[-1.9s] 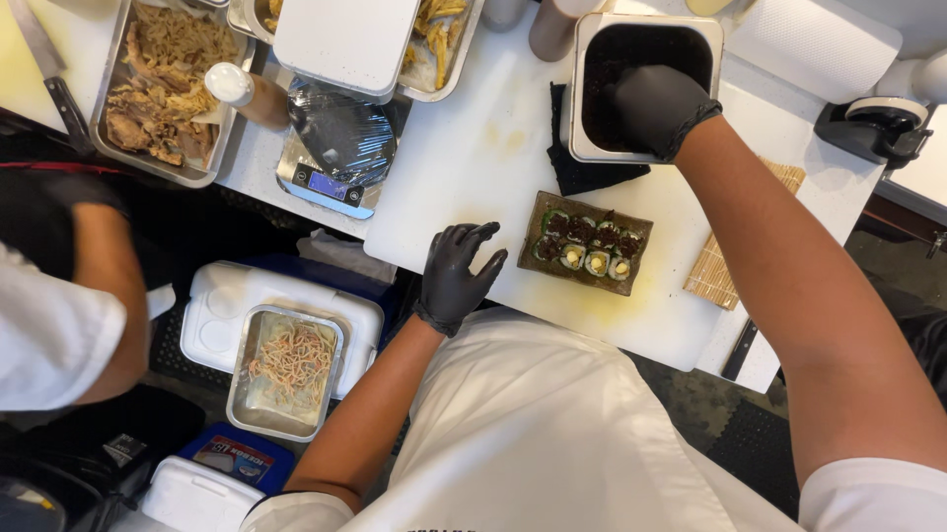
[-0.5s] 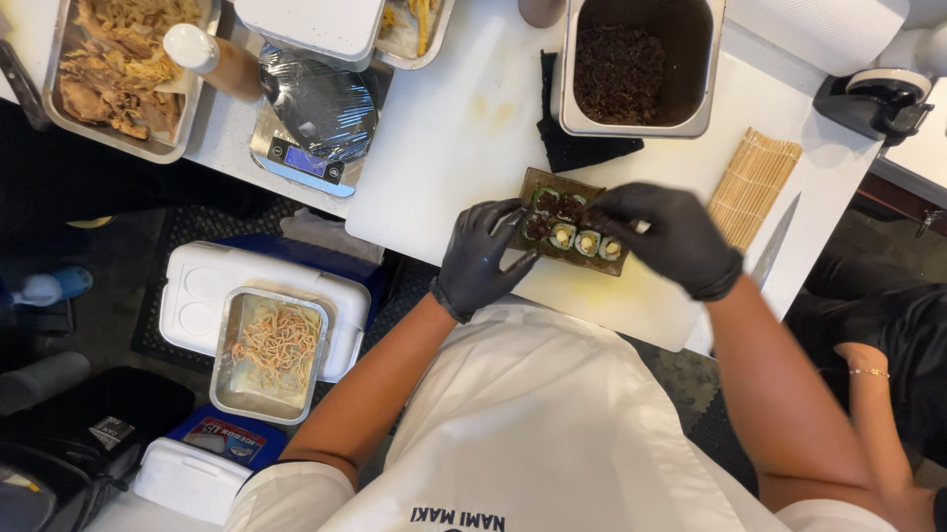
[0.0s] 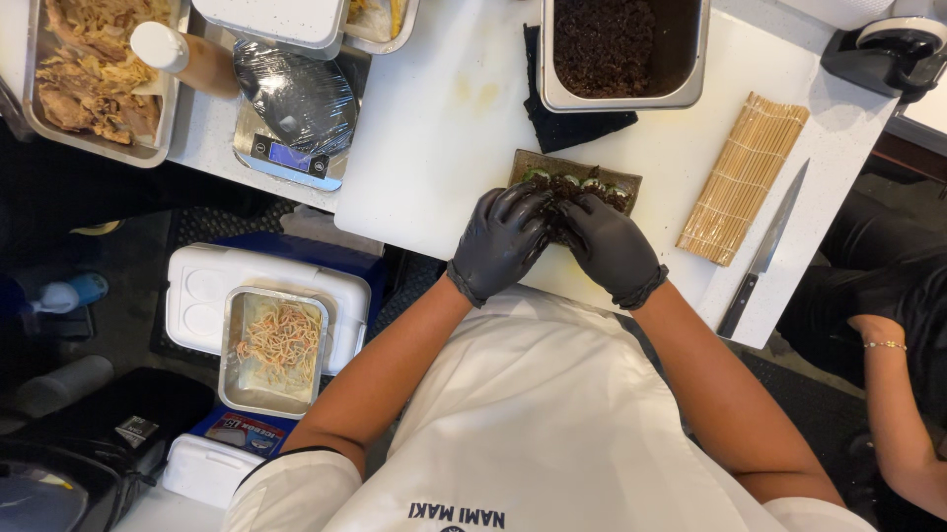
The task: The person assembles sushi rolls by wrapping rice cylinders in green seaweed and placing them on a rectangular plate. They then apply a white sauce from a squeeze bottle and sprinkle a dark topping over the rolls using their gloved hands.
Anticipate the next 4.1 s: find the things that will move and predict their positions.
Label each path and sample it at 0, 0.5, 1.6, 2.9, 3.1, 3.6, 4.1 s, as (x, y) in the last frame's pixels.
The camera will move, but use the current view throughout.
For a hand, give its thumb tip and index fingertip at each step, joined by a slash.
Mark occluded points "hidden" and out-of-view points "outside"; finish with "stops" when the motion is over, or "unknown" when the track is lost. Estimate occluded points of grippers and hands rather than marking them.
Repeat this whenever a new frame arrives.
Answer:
left hand: (543, 238)/(546, 219) (552, 239)/(548, 214) (499, 223)/(490, 199) (466, 223)/(458, 207) (463, 222)/(455, 206) (471, 222)/(461, 200) (470, 222)/(460, 199)
right hand: (565, 235)/(556, 204) (572, 234)/(571, 206) (735, 100)/(723, 77) (734, 85)/(728, 67) (685, 45)/(669, 14) (627, 36)/(627, 43) (579, 32)/(568, 13)

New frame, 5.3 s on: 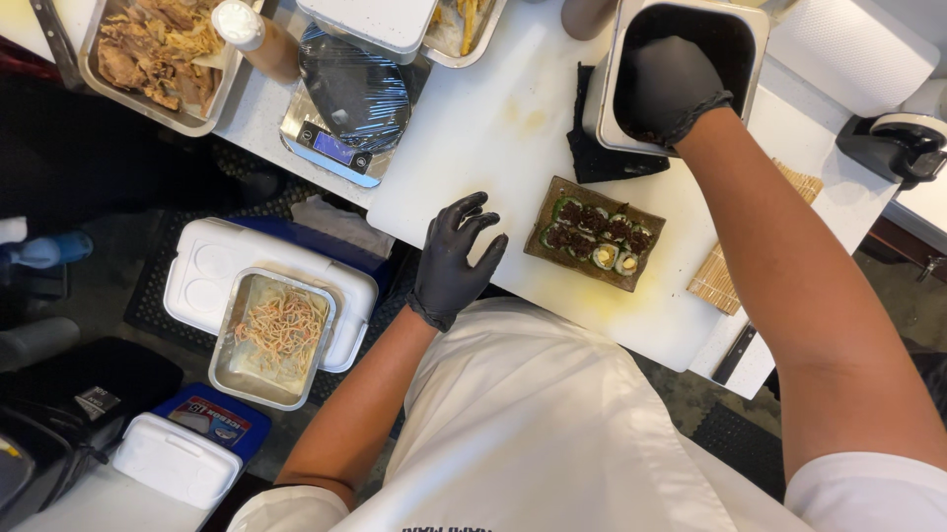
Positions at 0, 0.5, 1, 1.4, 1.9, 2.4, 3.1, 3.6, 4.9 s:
left hand: (503, 241)/(496, 219) (515, 243)/(510, 222) (580, 264)/(580, 240) (594, 265)/(593, 255) (594, 263)/(596, 252) (593, 264)/(599, 254) (543, 222)/(531, 175) (497, 222)/(474, 179) (501, 214)/(486, 176)
right hand: (639, 92)/(641, 90) (652, 70)/(644, 61) (623, 246)/(622, 231) (609, 266)/(613, 243) (615, 273)/(622, 245) (614, 275)/(619, 254) (707, 110)/(708, 98) (687, 85)/(696, 88) (668, 90)/(676, 90)

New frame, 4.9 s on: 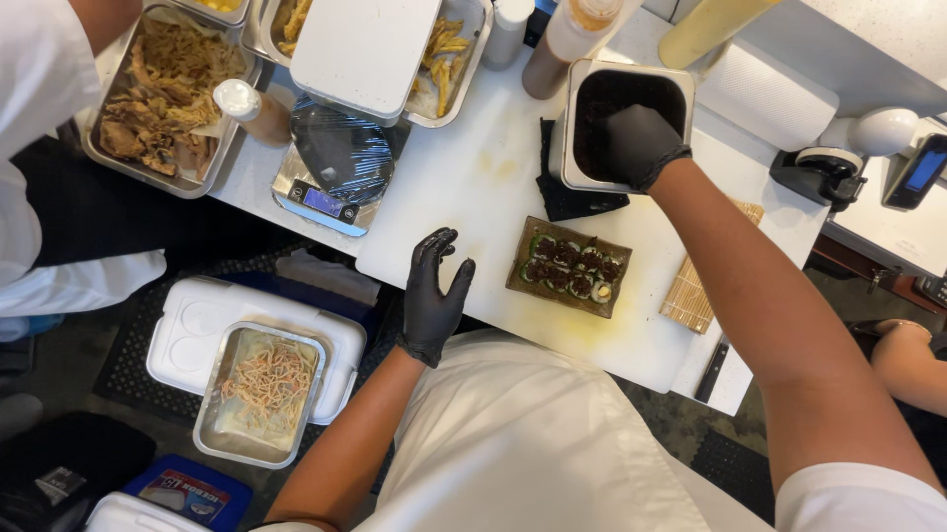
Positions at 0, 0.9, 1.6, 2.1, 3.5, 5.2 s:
steel pan of dark topping: (627, 127) (627, 127) (627, 127) (627, 127) (627, 127) (588, 86)
left hand: (471, 265)/(453, 233) (480, 273)/(463, 240) (585, 304)/(590, 284) (582, 299)/(583, 291) (583, 303)/(592, 289) (448, 134)/(445, 112)
right hand: (599, 144)/(606, 143) (618, 137)/(606, 125) (600, 310)/(600, 291) (596, 309)/(606, 282) (599, 314)/(605, 291) (619, 177)/(597, 155)

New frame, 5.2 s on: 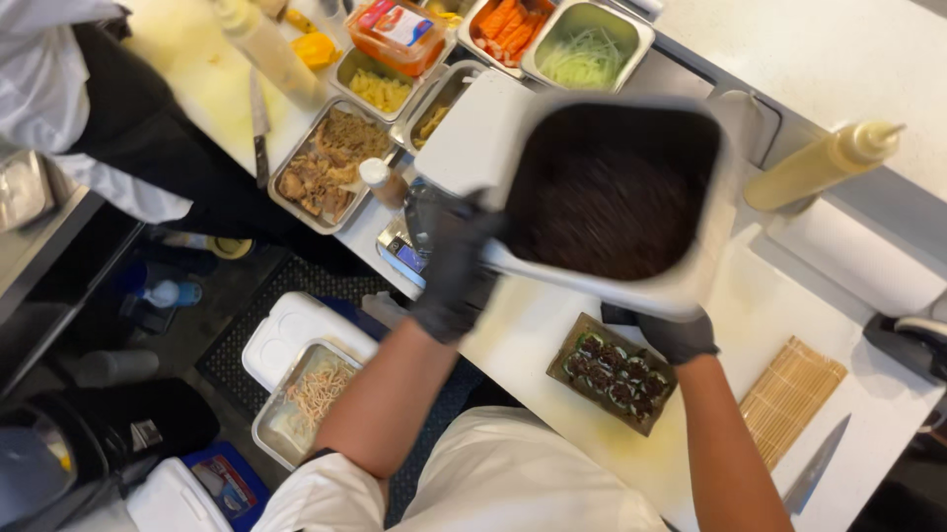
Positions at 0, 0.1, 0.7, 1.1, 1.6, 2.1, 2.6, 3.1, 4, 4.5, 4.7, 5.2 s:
steel pan of dark topping: (618, 199) (452, 44) outside outside outside outside outside hidden hidden outside stops
left hand: (500, 217)/(502, 199) (358, 114)/(361, 110) outside outside outside outside outside outside (305, 123)/(278, 98) outside outside unknown
right hand: (679, 270)/(655, 246) (630, 264)/(635, 233) (601, 267)/(637, 233) (600, 264)/(633, 229) (602, 272)/(633, 236) (600, 278)/(633, 242) (600, 273)/(632, 245) (594, 261)/(626, 224) (619, 262)/(632, 235) (611, 267)/(637, 234) (606, 273)/(635, 234) (589, 280)/(622, 243)

